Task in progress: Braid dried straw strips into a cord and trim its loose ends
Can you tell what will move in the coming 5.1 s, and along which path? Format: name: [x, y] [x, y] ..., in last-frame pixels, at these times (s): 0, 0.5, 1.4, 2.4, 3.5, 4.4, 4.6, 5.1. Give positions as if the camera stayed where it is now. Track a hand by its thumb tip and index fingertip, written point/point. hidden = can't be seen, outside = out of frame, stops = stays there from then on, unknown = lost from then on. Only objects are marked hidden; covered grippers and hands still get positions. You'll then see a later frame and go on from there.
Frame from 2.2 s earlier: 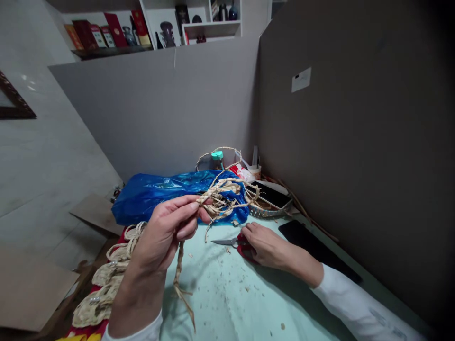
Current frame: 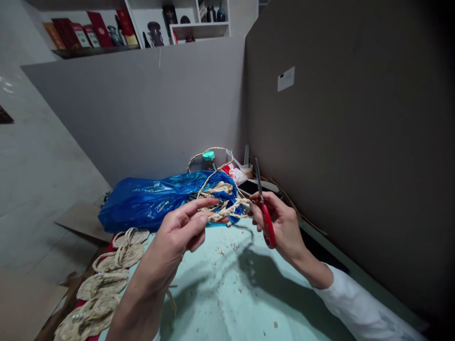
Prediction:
braided straw cord: [216, 216] [230, 213] [228, 207] [239, 213] [215, 207] [200, 215] stops
red-handled scissors: [263, 206] [275, 196] [250, 215] [277, 197] [256, 209] [241, 223] stops
left hand: [215, 214]/[218, 199] [227, 220]/[229, 221] [221, 215]/[228, 211] [216, 227]/[238, 217] [214, 208]/[210, 210] [211, 213]/[208, 209] stops
right hand: [251, 207]/[251, 200] [253, 204]/[252, 196] [251, 227]/[243, 203] [259, 195]/[258, 190] [245, 220]/[248, 202] [248, 231]/[237, 211] stops

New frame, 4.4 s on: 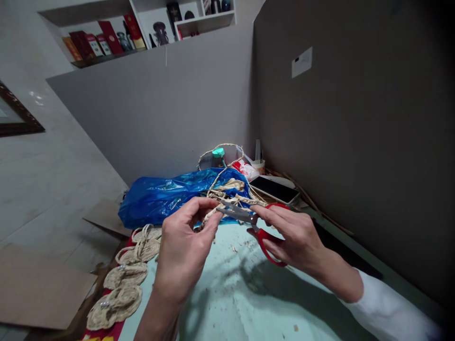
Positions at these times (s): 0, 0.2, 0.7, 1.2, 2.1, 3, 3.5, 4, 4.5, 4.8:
braided straw cord: [212, 213] [212, 213] [212, 213] [213, 215] [209, 205] [221, 207] [236, 211] [261, 213] stops
red-handled scissors: [256, 222] [256, 222] [256, 222] [257, 224] [255, 222] [259, 223] [275, 206] [294, 193] stops
left hand: [223, 211]/[220, 206] [221, 209]/[218, 207] [220, 209]/[219, 208] [224, 213]/[220, 210] [214, 206]/[214, 200] [224, 211]/[225, 204] [229, 211]/[230, 214] [254, 225]/[254, 225] [259, 220]/[259, 229] [257, 223]/[256, 232]
right hand: [262, 229]/[250, 209] [263, 229]/[253, 210] [262, 230]/[252, 210] [264, 227]/[254, 213] [260, 230]/[251, 214] [268, 226]/[256, 220] [260, 213]/[255, 199] [277, 197]/[276, 188] [276, 202]/[280, 189] [273, 205]/[277, 191]

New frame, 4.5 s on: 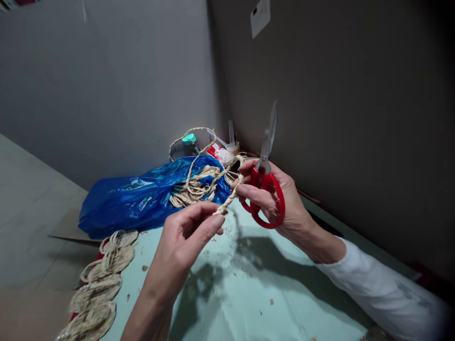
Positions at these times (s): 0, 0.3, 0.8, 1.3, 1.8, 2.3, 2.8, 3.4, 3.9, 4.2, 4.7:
braided straw cord: [226, 204] [227, 204] [221, 201] [205, 190] [208, 188] [200, 200] [223, 205] [214, 208] [223, 210] [221, 210] [221, 206]
red-handled scissors: [262, 172] [260, 174] [262, 171] [225, 206] [228, 204] [229, 205] [250, 178] [253, 182] [249, 184] stops
left hand: [220, 212]/[223, 221] [221, 214]/[221, 224] [214, 211]/[217, 210] [196, 205]/[200, 200] [200, 207]/[201, 203] [199, 205]/[199, 199] [213, 211]/[219, 207] [201, 214]/[206, 221] [222, 220]/[225, 235] [216, 218]/[217, 232] [219, 216]/[221, 225]
right hand: [238, 187]/[243, 172] [235, 192]/[240, 174] [239, 180]/[243, 168] [231, 215]/[223, 191] [241, 211]/[227, 189] [239, 208]/[228, 200] [237, 178]/[236, 173] [233, 190]/[242, 175] [230, 194]/[238, 181] [229, 195]/[236, 182] [231, 190]/[236, 182]

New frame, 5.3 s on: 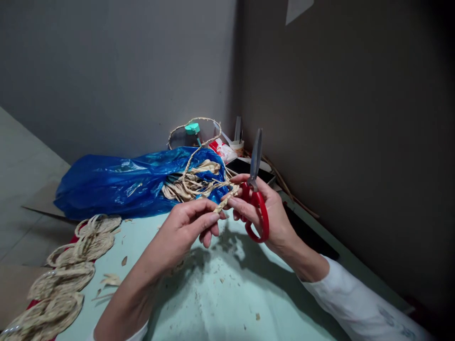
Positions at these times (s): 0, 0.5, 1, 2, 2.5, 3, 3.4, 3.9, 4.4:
braided straw cord: [223, 204] [208, 189] [215, 196] [225, 205] [212, 198] [202, 193] [200, 201] [222, 207] [227, 202]
red-handled scissors: [252, 189] [242, 197] [243, 194] [270, 177] [257, 187] [230, 210] [231, 209] [268, 181] [273, 181]
left hand: [223, 212]/[222, 223] [203, 195]/[206, 194] [212, 202]/[214, 204] [218, 220]/[214, 229] [210, 209]/[207, 207] [203, 204]/[203, 201] [207, 206]/[207, 204] [216, 218]/[218, 212] [217, 210]/[224, 210]
right hand: [230, 199]/[234, 182] [225, 206]/[230, 192] [222, 206]/[230, 194] [248, 185]/[254, 174] [235, 187]/[241, 186] [215, 225]/[226, 210] [238, 218]/[231, 210] [248, 177]/[248, 173] [248, 183]/[250, 171]

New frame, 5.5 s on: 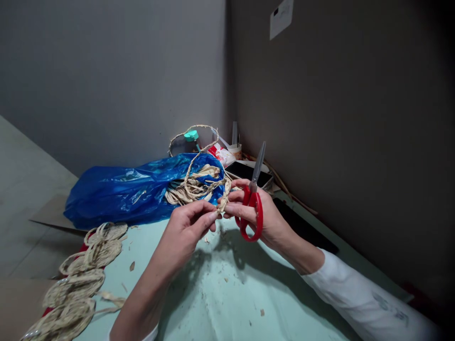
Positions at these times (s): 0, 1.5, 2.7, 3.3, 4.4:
braided straw cord: [222, 207] [210, 197] [204, 195] [211, 198] [211, 204]
red-handled scissors: [252, 192] [232, 208] [235, 208] [234, 203] [235, 202]
left hand: [221, 211]/[220, 220] [209, 206]/[215, 193] [203, 203]/[206, 190] [209, 209]/[213, 207] [213, 209]/[215, 197]
right hand: [225, 208]/[230, 186] [227, 217]/[228, 200] [225, 220]/[229, 203] [237, 213]/[233, 195] [234, 210]/[233, 192]

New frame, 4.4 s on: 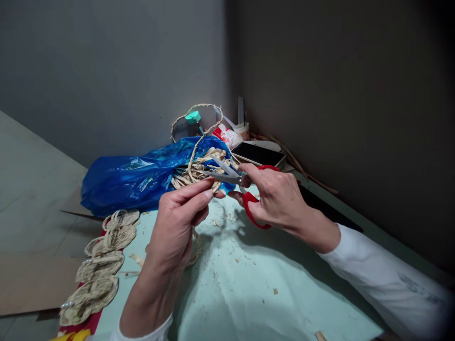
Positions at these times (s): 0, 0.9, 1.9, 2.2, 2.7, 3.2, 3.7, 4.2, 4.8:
braided straw cord: [216, 186] [209, 174] [200, 174] [199, 173] [210, 183] [213, 183] [212, 190] [211, 189] [219, 189]
red-handled scissors: [243, 183] [241, 183] [253, 176] [245, 194] [240, 190] [241, 188] [238, 195] [238, 194] [241, 185]
left hand: [219, 190]/[220, 178] [209, 183]/[210, 173] [205, 182]/[204, 167] [204, 182]/[204, 174] [216, 192]/[221, 191] [218, 193]/[223, 187] [216, 196]/[224, 197] [218, 196]/[225, 195] [224, 196]/[227, 185]
right hand: [242, 192]/[240, 173] [244, 191]/[235, 167] [234, 182]/[233, 179] [225, 206]/[229, 187] [245, 197]/[237, 175] [248, 198]/[239, 177] [245, 200]/[242, 195] [241, 201]/[241, 190] [243, 195]/[240, 192]

